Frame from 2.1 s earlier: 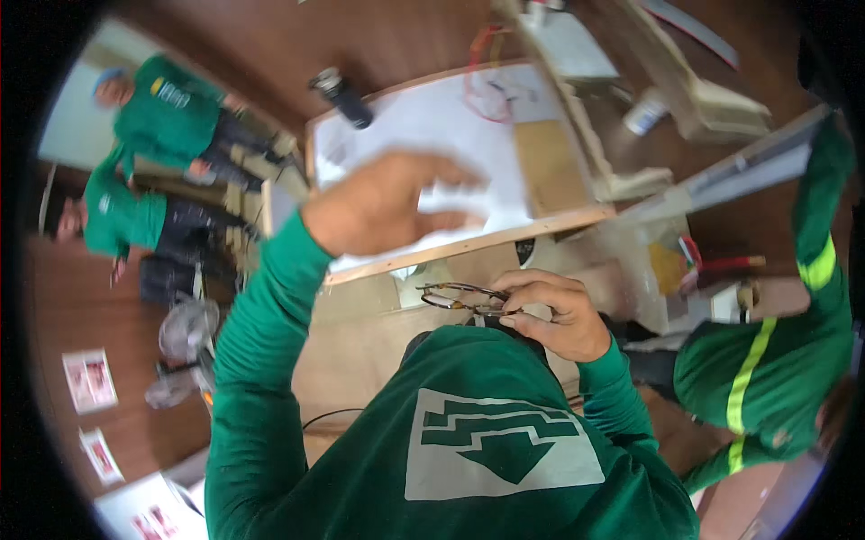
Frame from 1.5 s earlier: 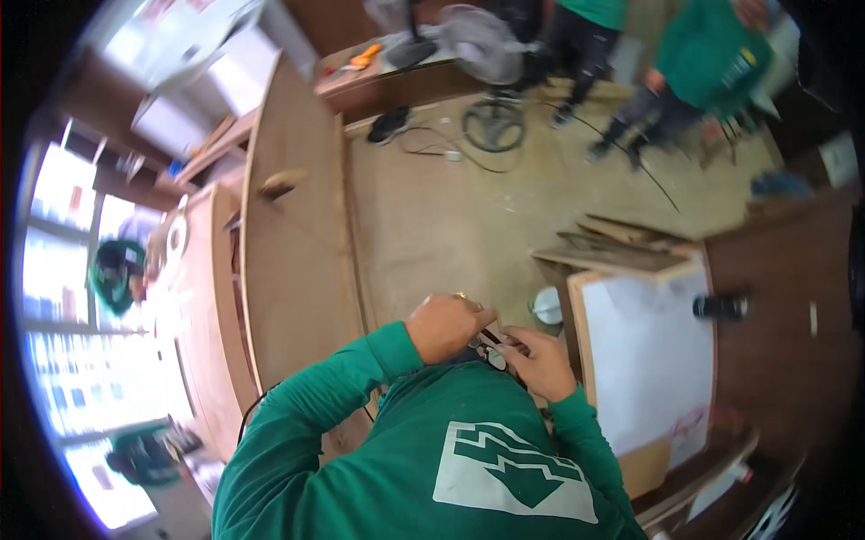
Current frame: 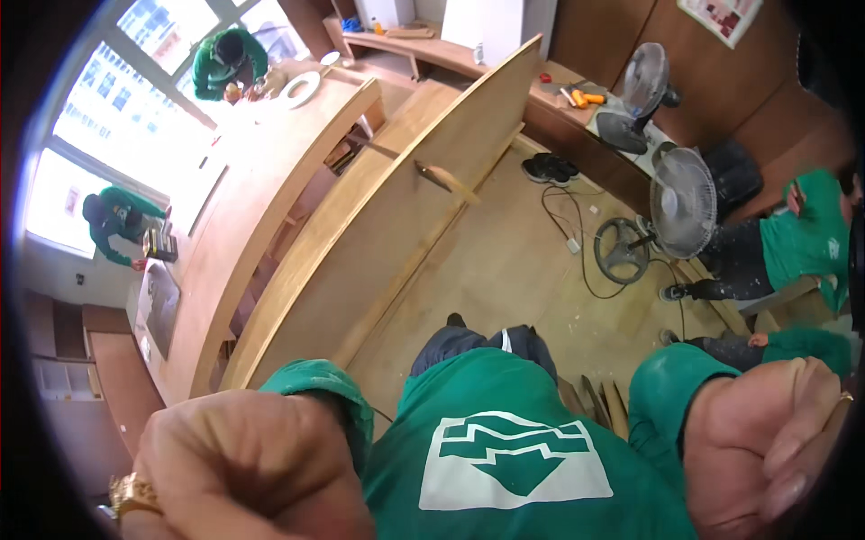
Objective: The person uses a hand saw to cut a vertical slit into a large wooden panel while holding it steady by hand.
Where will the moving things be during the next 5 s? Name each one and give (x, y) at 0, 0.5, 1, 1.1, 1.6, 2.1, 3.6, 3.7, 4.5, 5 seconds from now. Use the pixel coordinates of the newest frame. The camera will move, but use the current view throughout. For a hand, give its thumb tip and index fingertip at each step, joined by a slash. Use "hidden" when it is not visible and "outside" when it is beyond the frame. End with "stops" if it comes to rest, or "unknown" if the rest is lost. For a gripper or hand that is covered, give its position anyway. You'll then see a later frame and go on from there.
hand saw with wooden handle: (430, 171) (430, 171) (423, 165) (410, 164) (453, 181) (429, 168) (434, 171) (443, 178) (444, 177) (430, 161)
left hand: outside (410, 158)/(374, 128) (409, 155)/(391, 163) (404, 148)/(387, 160) (393, 141)/(375, 150) (391, 142)/(375, 149) (388, 148)/(369, 150) (389, 147)/(369, 149) (385, 146)/(365, 147) (379, 148)/(358, 154)

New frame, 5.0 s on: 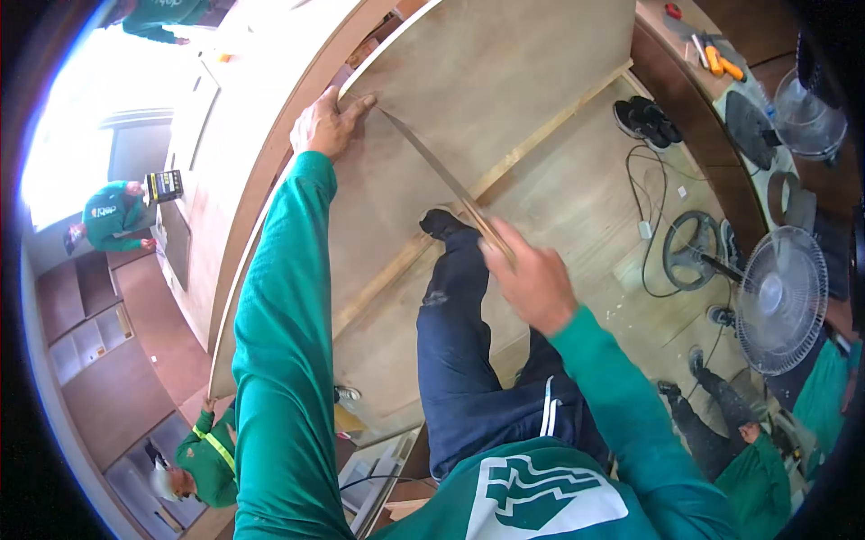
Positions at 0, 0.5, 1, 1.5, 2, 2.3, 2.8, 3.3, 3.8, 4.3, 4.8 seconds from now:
hand saw with wooden handle: (449, 180) (411, 150) (429, 155) (466, 203) (452, 194) (429, 145) (471, 201) (465, 201) (436, 169) (421, 149) (443, 164)
left hand: (371, 101)/(340, 104) (371, 99)/(347, 79) (374, 94)/(354, 82) (367, 96)/(349, 85) (370, 96)/(350, 83) (375, 93)/(354, 80) (367, 97)/(347, 85) (366, 96)/(345, 84) (367, 96)/(348, 86) stops
right hand: (485, 249)/(490, 219) (434, 178)/(441, 164) (471, 198)/(482, 180) (520, 264)/(526, 236) (493, 236)/(502, 213) (452, 184)/(463, 165) (509, 253)/(516, 226) (513, 262)/(520, 237) (472, 212)/(483, 191) (445, 176)/(457, 158) (473, 203)/(483, 181)

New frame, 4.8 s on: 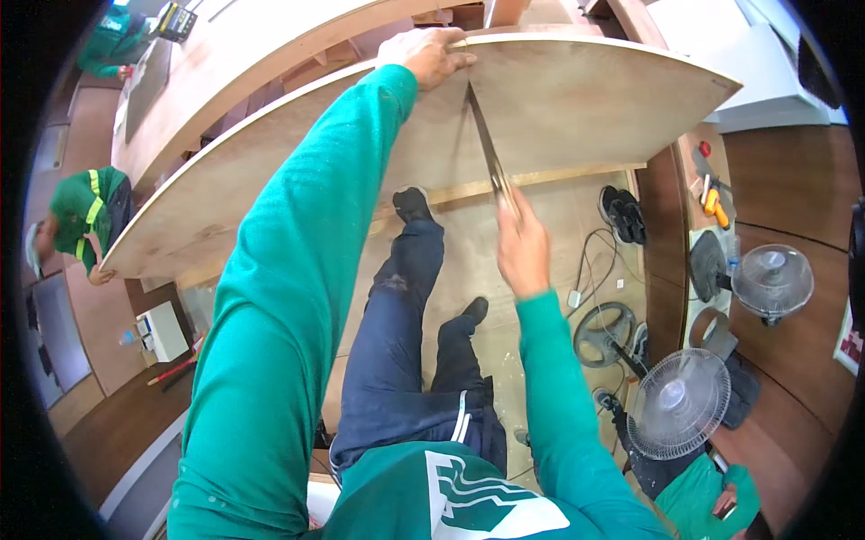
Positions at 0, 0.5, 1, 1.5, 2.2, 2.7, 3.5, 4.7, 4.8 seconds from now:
hand saw with wooden handle: (491, 159) (476, 137) (474, 144) (473, 137) (488, 157) (493, 136) (487, 142) (487, 128) (486, 127)
left hand: (475, 61)/(454, 38) (400, 275)/(369, 243) (383, 497)/(383, 492) unknown
right hand: (503, 207)/(512, 193) (484, 176)/(493, 160) (480, 178)/(488, 163) (481, 173)/(491, 162) (498, 207)/(507, 191) (504, 181)/(511, 168) (501, 181)/(508, 170) (490, 156)/(501, 144) (492, 158)/(502, 146)

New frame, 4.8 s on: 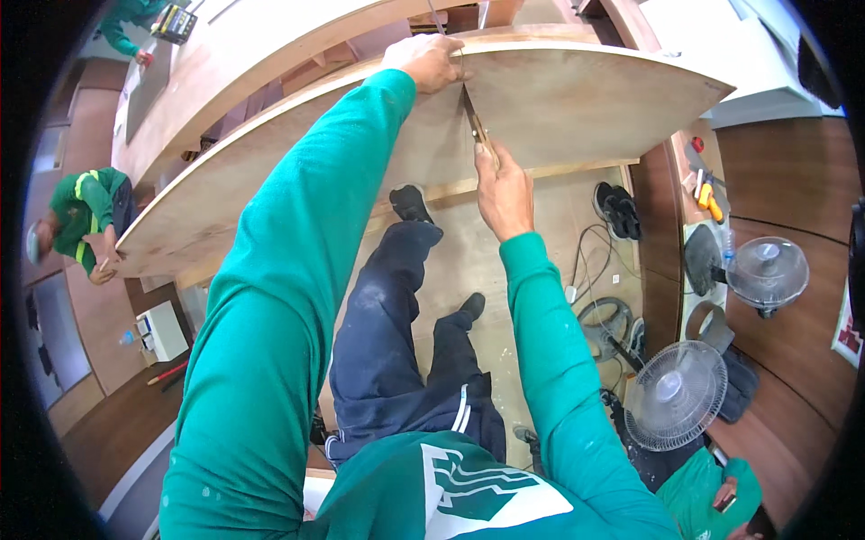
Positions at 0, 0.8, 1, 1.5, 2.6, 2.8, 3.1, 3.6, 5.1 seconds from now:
hand saw with wooden handle: (476, 124) (489, 182) (494, 216) (488, 202) (487, 164) (478, 144) (496, 213) (483, 173) (491, 208)
right hand: (482, 153)/(492, 142) (499, 237)/(508, 221) (510, 288)/(517, 269) (502, 259)/(513, 241) (504, 208)/(509, 198) (491, 177)/(498, 171) (516, 283)/(519, 272) (499, 228)/(506, 217) (507, 270)/(513, 257)

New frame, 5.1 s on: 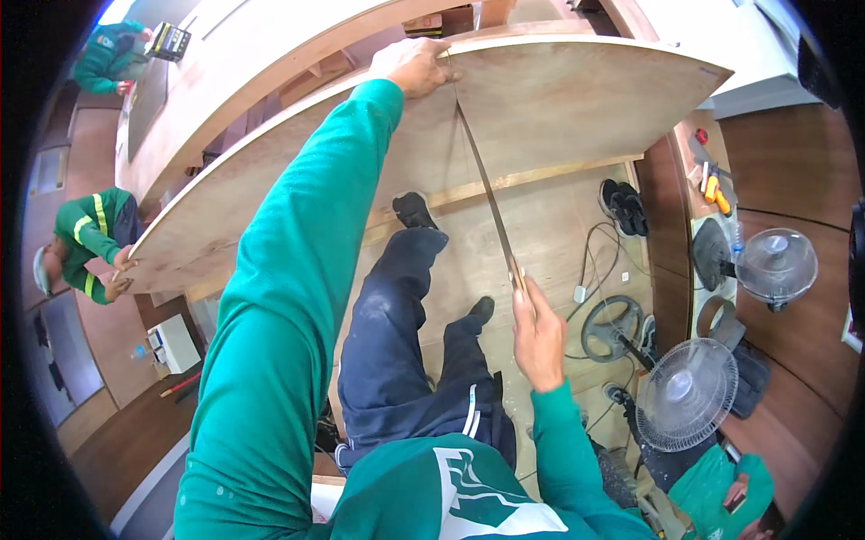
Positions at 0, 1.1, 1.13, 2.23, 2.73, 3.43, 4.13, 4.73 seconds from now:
hand saw with wooden handle: (496, 216) (483, 146) (486, 154) (489, 154) (506, 229) (504, 212) (501, 205) (507, 229)
left hand: (460, 77)/(444, 47) (465, 74)/(450, 52) (463, 74)/(449, 53) (452, 75)/(440, 67) (443, 70)/(429, 64) (443, 74)/(433, 64) (448, 73)/(434, 65) (459, 73)/(440, 53)
right hand: (514, 279)/(520, 265) (492, 182)/(501, 169) (493, 194)/(502, 179) (489, 197)/(494, 184) (514, 303)/(524, 277) (507, 275)/(515, 252) (506, 258)/(512, 240) (522, 301)/(531, 276)

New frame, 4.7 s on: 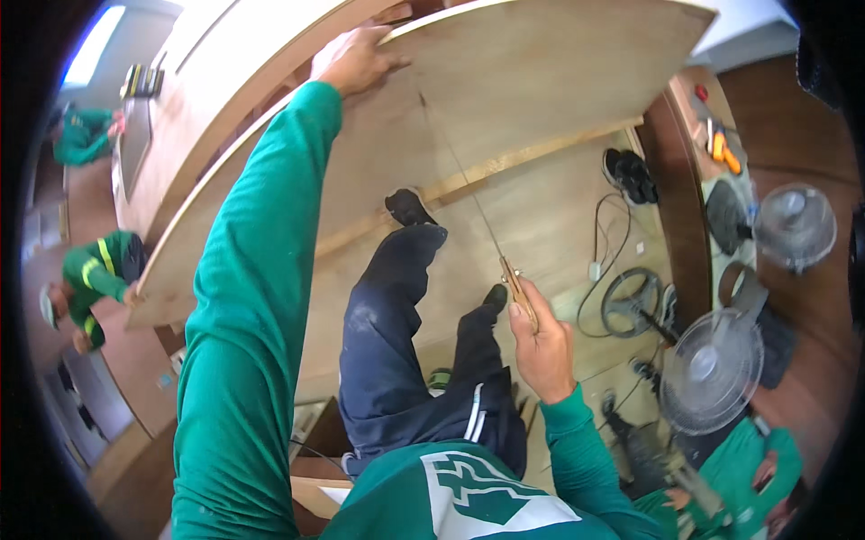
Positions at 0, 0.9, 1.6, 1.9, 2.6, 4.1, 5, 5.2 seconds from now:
hand saw with wooden handle: (484, 220) (432, 109) (446, 110) (482, 210) (483, 216) (475, 212) (444, 120) (404, 109)
left hand: (407, 60)/(386, 44) (409, 69)/(396, 52) (424, 77)/(418, 63) (403, 73)/(395, 49) (410, 65)/(399, 37) (407, 68)/(390, 39) (410, 67)/(395, 41) (378, 70)/(365, 45)
right hand: (509, 299)/(519, 269) (449, 163)/(454, 149) (466, 138)/(468, 143) (514, 281)/(518, 270) (508, 290)/(521, 273) (503, 289)/(514, 274) (445, 152)/(457, 160) (416, 134)/(424, 133)

